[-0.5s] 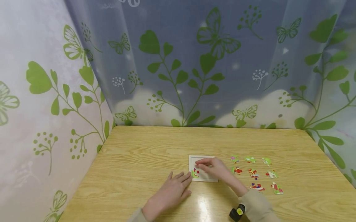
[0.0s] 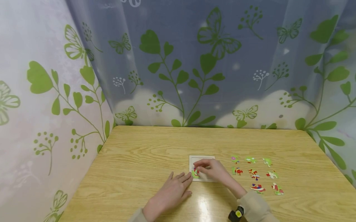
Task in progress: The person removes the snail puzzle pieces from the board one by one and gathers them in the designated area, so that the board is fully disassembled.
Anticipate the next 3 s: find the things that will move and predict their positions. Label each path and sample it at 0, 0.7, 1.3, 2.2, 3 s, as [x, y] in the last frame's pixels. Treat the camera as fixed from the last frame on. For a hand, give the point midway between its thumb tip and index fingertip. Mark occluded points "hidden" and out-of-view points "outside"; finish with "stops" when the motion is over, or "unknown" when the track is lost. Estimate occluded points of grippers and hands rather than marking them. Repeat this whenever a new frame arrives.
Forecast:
green and red snail puzzle piece: [195, 173] [196, 172] [210, 160] [235, 174] [238, 184]
right hand: [195, 163] [195, 164] [208, 152] [232, 168] [234, 178]

